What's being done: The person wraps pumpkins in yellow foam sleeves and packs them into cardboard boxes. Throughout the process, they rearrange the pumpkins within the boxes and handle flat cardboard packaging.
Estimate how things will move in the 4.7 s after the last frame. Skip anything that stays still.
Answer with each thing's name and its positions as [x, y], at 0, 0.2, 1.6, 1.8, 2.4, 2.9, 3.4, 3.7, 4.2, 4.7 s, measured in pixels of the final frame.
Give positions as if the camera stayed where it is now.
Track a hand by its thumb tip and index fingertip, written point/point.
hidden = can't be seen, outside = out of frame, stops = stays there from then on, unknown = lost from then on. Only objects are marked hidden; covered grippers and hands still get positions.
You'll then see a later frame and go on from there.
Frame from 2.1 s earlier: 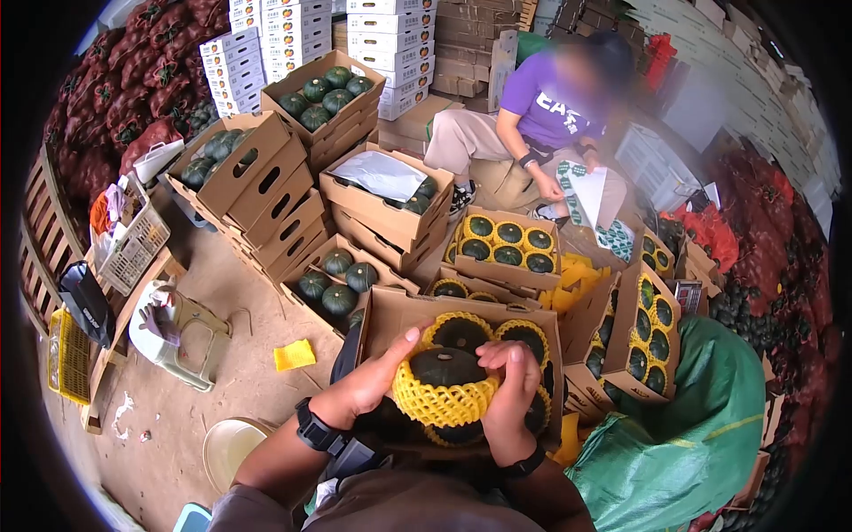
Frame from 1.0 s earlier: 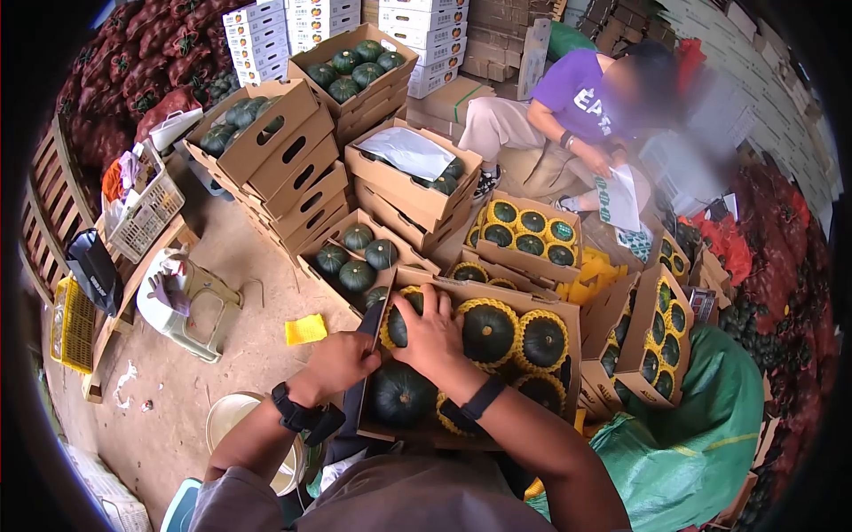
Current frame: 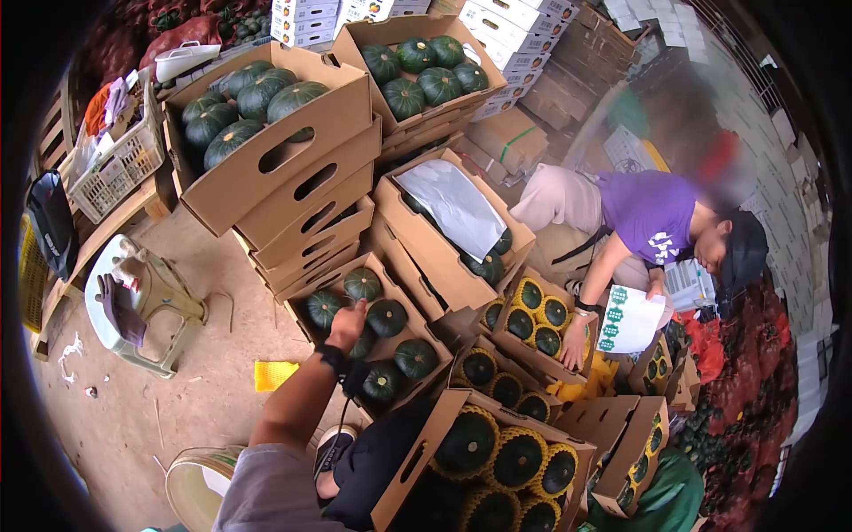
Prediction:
dark green pumpkin: [433, 503] [433, 503] [433, 503] [433, 503] hidden hidden hidden outside outside outside
yellow foam sleeve: [276, 375] [276, 375] [278, 389] [391, 489] outside outside outside outside outside outside

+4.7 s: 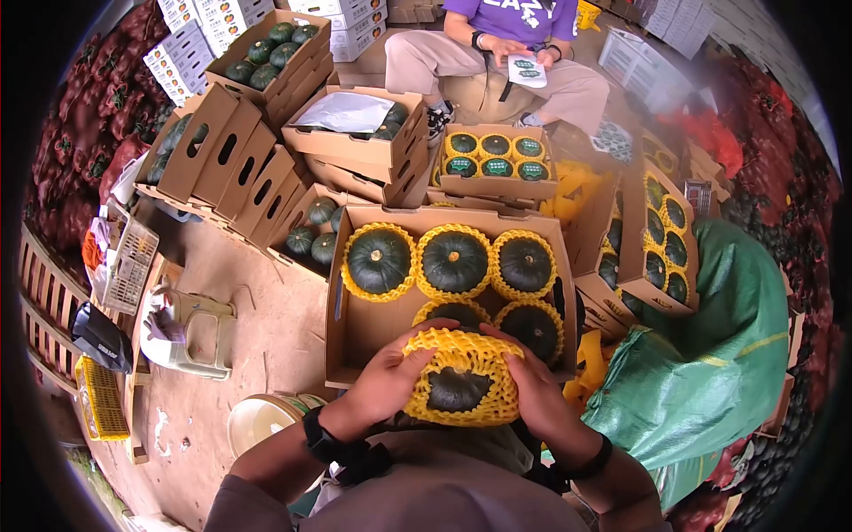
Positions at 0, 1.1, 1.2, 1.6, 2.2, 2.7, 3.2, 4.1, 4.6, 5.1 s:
cardboard box of pumpkins: [450, 299] [450, 299] [450, 299] [450, 299] [441, 298] [467, 238] [485, 219] [488, 207] stops
dark green pumpkin: [459, 382] [426, 346] [432, 352] [430, 329] [436, 214] stops
yellow foam sleeve: [459, 366] [423, 305] [414, 311] [434, 328] [434, 206] stops
cardboard box of pumpkins: [311, 231] [311, 231] [311, 231] [311, 231] [311, 231] [311, 231] [311, 231] [321, 224] [303, 203] [457, 317]
left hand: [435, 347]/[455, 327] [361, 341]/[361, 276] [314, 361]/[358, 288] [314, 344]/[327, 300] [333, 381]/[334, 318] [336, 239]/[359, 215] [289, 206]/[301, 214] [283, 255]/[290, 251] [243, 237]/[246, 222] [315, 368]/[324, 354]
right hand: [507, 353]/[483, 330] [430, 340]/[432, 284] [427, 336]/[428, 273] [382, 367]/[379, 272] [449, 326]/[462, 269] [579, 276]/[569, 270] [534, 255]/[544, 240] [356, 241]/[386, 224] [412, 248]/[448, 216] [571, 352]/[587, 309]

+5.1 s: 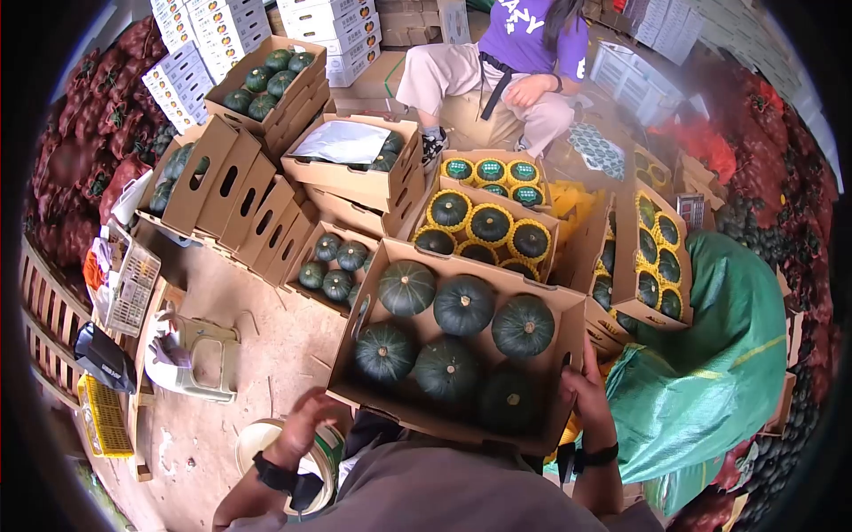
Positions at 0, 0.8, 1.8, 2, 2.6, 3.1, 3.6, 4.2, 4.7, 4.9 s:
dark green pumpkin: [511, 402] [511, 402] [511, 402] [511, 402] hidden hidden hidden [527, 391] [540, 388] [537, 367]
yellow foam sleeve: hidden hidden [515, 350] [478, 332] [541, 371] [590, 353] [556, 404] [550, 379] [563, 396] [555, 399]
yellow foam sleeve: hidden hidden [472, 366] [406, 373] [432, 344] stops
left hand: [323, 396]/[331, 382] [368, 416]/[365, 369] [488, 403]/[480, 323] [411, 339]/[387, 294] [520, 379]/[486, 362] [561, 349]/[570, 345] [549, 397]/[544, 387] [525, 359]/[529, 334] [518, 327]/[531, 315] [528, 340]/[523, 303]
right hand: [565, 375]/[580, 333] [594, 400]/[610, 388] [499, 397]/[511, 342] [464, 379]/[483, 322] [543, 368]/[536, 347] [621, 335]/[595, 314] [560, 398]/[554, 382] [559, 394]/[571, 356] [594, 348]/[571, 351] [568, 354]/[565, 328]

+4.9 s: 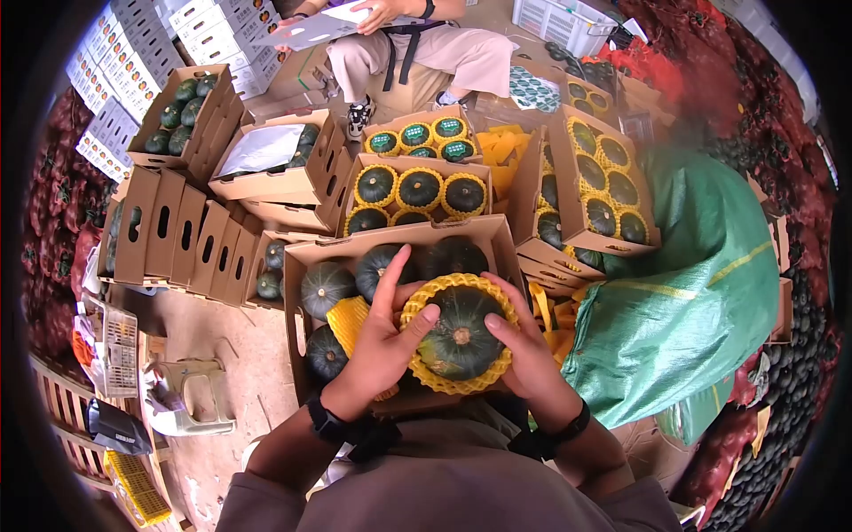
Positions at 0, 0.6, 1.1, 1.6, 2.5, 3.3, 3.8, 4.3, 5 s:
dark green pumpkin: [459, 332] [425, 322] [436, 312] [398, 347] [441, 346] stops
yellow foam sleeve: [459, 372] [428, 287] [437, 271] [396, 344] [462, 318] stops
yellow foam sleeve: [350, 327] [350, 327] [350, 327] [350, 327] [424, 384] [476, 335] [389, 332] [355, 277] [416, 255]
dark green pumpkin: [454, 259] [454, 259] [454, 259] [454, 259] [454, 259] [454, 259] [454, 259] [413, 276] [418, 295]
left hand: [433, 307]/[429, 266] [399, 298]/[431, 289] [442, 331]/[410, 263] [389, 332]/[421, 306] [448, 382]/[406, 364] [461, 374]/[467, 346] [279, 347]/[403, 290] [417, 324]/[379, 266] [424, 316]/[374, 255]
right hand: [493, 311]/[489, 282] [446, 333]/[463, 274] [477, 324]/[489, 265] [429, 395]/[436, 292] [460, 379]/[439, 360] [568, 337]/[507, 301] [429, 354]/[414, 313] [442, 283]/[454, 241] [468, 290]/[478, 263]

